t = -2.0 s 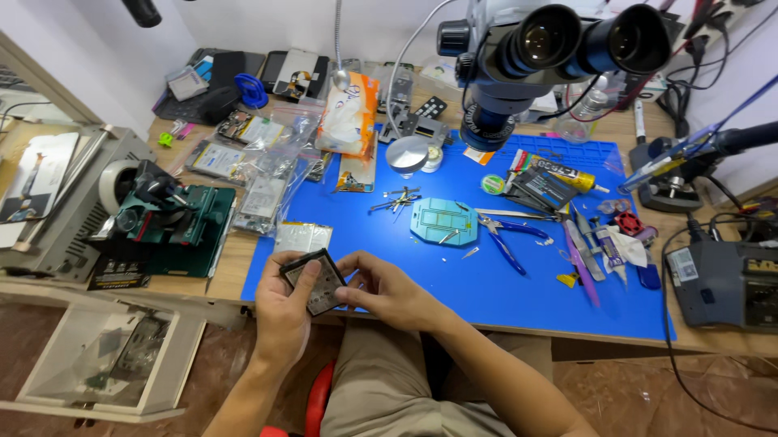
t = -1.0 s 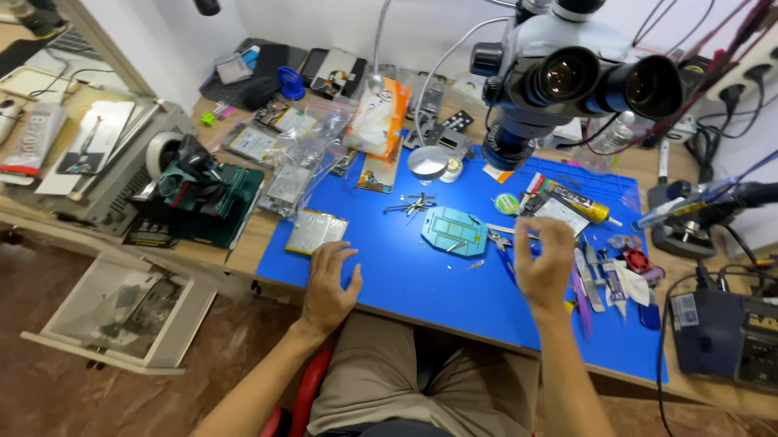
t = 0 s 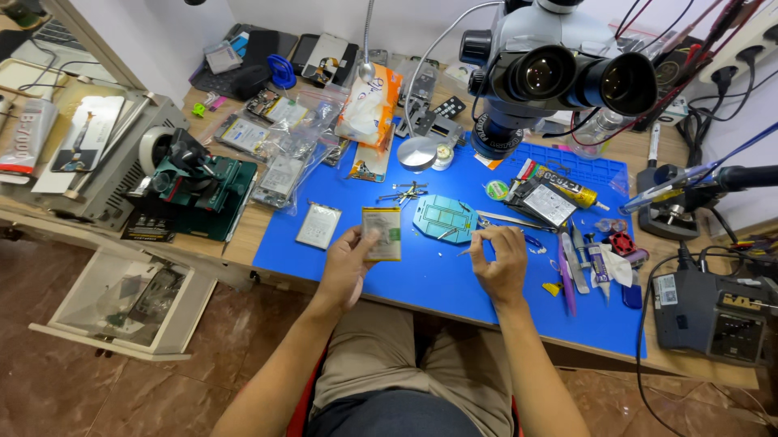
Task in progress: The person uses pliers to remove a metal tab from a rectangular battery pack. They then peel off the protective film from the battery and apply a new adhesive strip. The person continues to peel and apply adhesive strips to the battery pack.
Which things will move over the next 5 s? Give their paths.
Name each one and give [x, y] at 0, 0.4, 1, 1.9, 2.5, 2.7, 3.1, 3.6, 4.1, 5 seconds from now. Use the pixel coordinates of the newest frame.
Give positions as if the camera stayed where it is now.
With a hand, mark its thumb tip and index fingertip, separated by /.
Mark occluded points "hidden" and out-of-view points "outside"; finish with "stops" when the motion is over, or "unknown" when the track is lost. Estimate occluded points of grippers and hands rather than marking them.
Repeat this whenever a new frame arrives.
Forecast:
silver battery with yellow edges: [382, 234] [432, 237] [441, 239] [397, 223] [405, 226] [410, 234] [414, 234] [410, 230] stops
small metal blade: [450, 233] [450, 233] [450, 233] [450, 233] [456, 231] [458, 231] [428, 226] [422, 220] [421, 219] [422, 213]
left hand: [375, 230]/[379, 228] [428, 238]/[422, 237] [432, 238]/[429, 239] [397, 210]/[406, 208] [413, 216]/[413, 224] [415, 224]/[422, 229] [415, 227]/[416, 219] [419, 224]/[419, 213] [417, 221]/[417, 201] [402, 214]/[412, 211]
right hand: [476, 232]/[475, 238] [453, 236]/[448, 235] [458, 221]/[448, 230] [478, 230]/[475, 228] [450, 235]/[454, 234] [456, 226]/[457, 227] [427, 225]/[425, 218] [422, 219]/[421, 213] [420, 218]/[419, 211] [421, 210]/[418, 206]

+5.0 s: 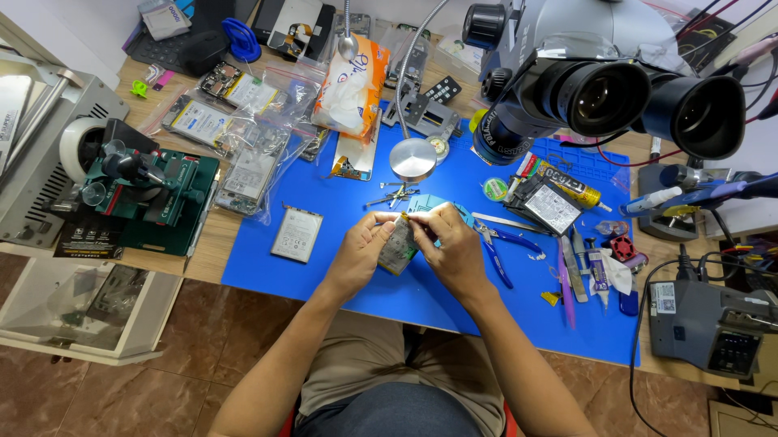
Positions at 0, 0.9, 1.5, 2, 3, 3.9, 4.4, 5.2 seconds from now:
silver battery with yellow edges: [399, 245] [396, 236] [407, 243] [402, 241] [406, 247] [422, 249] [423, 255] [426, 267]
small metal blade: [415, 220] [435, 238] [441, 225] hidden hidden hidden hidden hidden
left hand: [393, 224]/[404, 219] [393, 224]/[396, 210] [404, 231]/[408, 218] [405, 234]/[410, 220] [408, 233]/[414, 220] [406, 232]/[408, 229] [409, 239]/[409, 237] [407, 238]/[404, 241]
right hand: [415, 222]/[412, 217] [431, 239]/[428, 233] [440, 232]/[438, 226] [424, 230]/[421, 229] [427, 224]/[428, 235] [425, 233]/[422, 233] [423, 233]/[414, 242] [426, 243]/[418, 249]

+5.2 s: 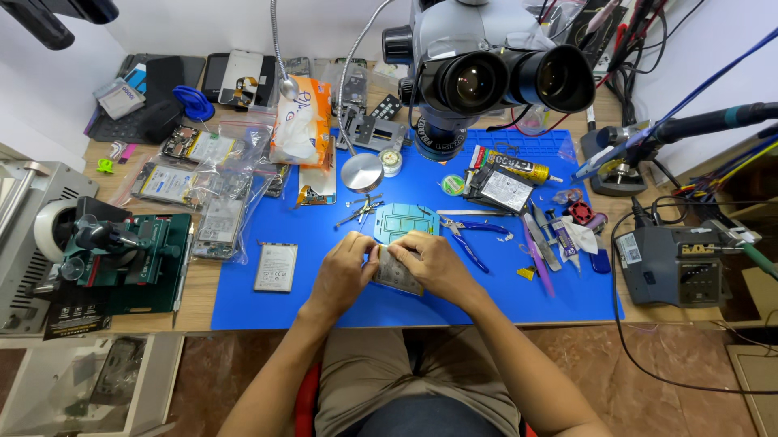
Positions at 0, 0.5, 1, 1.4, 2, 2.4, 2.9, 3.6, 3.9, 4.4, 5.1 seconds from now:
silver battery with yellow edges: [399, 269] [399, 250] [378, 243] [380, 245] [379, 243] [390, 243] [385, 242] stops
small metal blade: hidden hidden hidden hidden [408, 224] [418, 215] hidden hidden hidden [435, 226] hidden
yellow tape strip: hidden hidden hidden hidden hidden hidden hidden hidden hidden [381, 246] [431, 226]
left hand: [376, 247]/[374, 250] [396, 250]/[396, 244] [379, 241]/[382, 232] [386, 246]/[386, 235] [380, 246]/[387, 233] [384, 248]/[397, 237] [380, 245]/[386, 231] [385, 247]/[389, 230] [386, 249]/[392, 242] [385, 246]/[387, 242] [385, 249]/[381, 249]
right hand: [392, 247]/[387, 254] [412, 240]/[411, 235] [400, 231]/[396, 227] [404, 227]/[407, 231] [405, 231]/[404, 225] [411, 238]/[408, 236] [411, 235]/[399, 228] [411, 231]/[397, 222] [390, 238]/[383, 239] [404, 220]/[409, 225] [448, 207]/[447, 210]

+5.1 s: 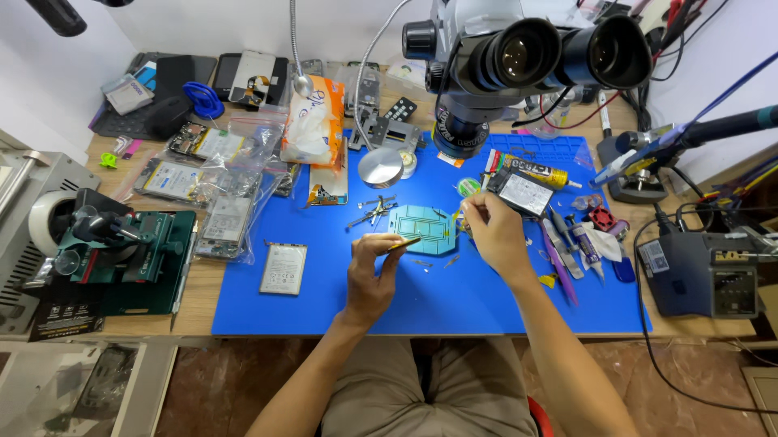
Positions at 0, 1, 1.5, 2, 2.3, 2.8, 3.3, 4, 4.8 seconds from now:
silver battery with yellow edges: [400, 245] [390, 239] [389, 230] [397, 223] [395, 221] [399, 220] [428, 241] [426, 251] [436, 253]
yellow tape strip: [459, 218] [473, 235] [402, 298] [404, 304] [392, 308] stops
left hand: [403, 248]/[399, 247] [377, 229]/[376, 223] [369, 226]/[366, 220] [380, 226]/[374, 215] [380, 226]/[374, 211] [381, 228]/[378, 213] [398, 237]/[399, 237] [401, 245]/[405, 242] [407, 248]/[407, 246]
right hand: [467, 206]/[465, 210] [482, 223]/[481, 220] [411, 277]/[409, 275] [418, 278]/[412, 282] [409, 280]/[401, 279] [410, 277]/[401, 277] [435, 240]/[433, 247] [436, 245]/[430, 258] [442, 251]/[440, 237]

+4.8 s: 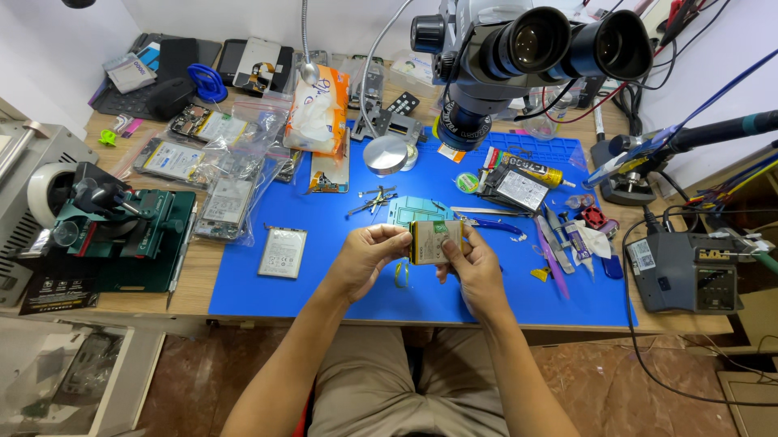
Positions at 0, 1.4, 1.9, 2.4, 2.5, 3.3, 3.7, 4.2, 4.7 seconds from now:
silver battery with yellow edges: [438, 242] [446, 236] [415, 239] [417, 240] [419, 243] [431, 253] [425, 247] [426, 256] [432, 262]
yellow tape strip: hidden hidden hidden hidden hidden hidden [439, 249] [434, 258] [449, 227]
left hand: [410, 235]/[410, 234] [407, 233]/[391, 203] [430, 261]/[415, 202] [420, 260]/[423, 203] [420, 265]/[426, 209] [439, 282]/[437, 225] [435, 277]/[432, 217] [435, 284]/[441, 226] [437, 288]/[447, 235]
right hand: [444, 239]/[442, 226] [455, 240]/[456, 234] [455, 238]/[440, 235] [443, 249]/[439, 247] [445, 250]/[439, 255] [444, 253]/[441, 258] [441, 252]/[432, 243] [438, 259]/[441, 264] [467, 213]/[469, 217]

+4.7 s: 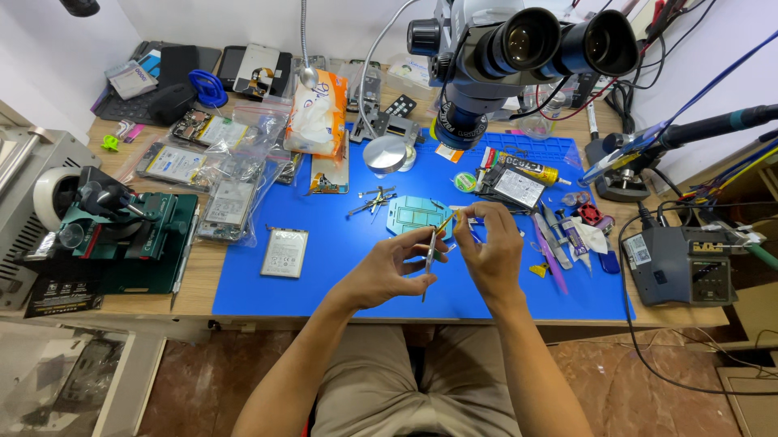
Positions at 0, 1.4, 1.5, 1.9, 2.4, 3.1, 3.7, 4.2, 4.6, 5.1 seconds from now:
silver battery with yellow edges: [430, 260] [397, 227] [399, 227] [434, 246] [431, 251] [445, 253] [440, 253] [416, 231] [411, 250] [386, 211]
yellow tape strip: [446, 223] [428, 263] [439, 275] stops
left hand: [436, 285]/[445, 233] [382, 211]/[398, 201] [386, 212]/[400, 200] [412, 226]/[417, 226] [411, 240]/[413, 234] [418, 252]/[418, 244] [413, 243]/[410, 237] [413, 229]/[420, 217] [409, 244]/[418, 237] [390, 221]/[393, 223]
right hand: [464, 212]/[466, 215] [443, 256]/[430, 249] [432, 258]/[422, 249] [447, 243]/[444, 245] [447, 243]/[438, 242] [468, 242]/[457, 245] [463, 247]/[452, 245] [393, 284]/[401, 255] [441, 239]/[440, 232] [452, 228]/[455, 220]

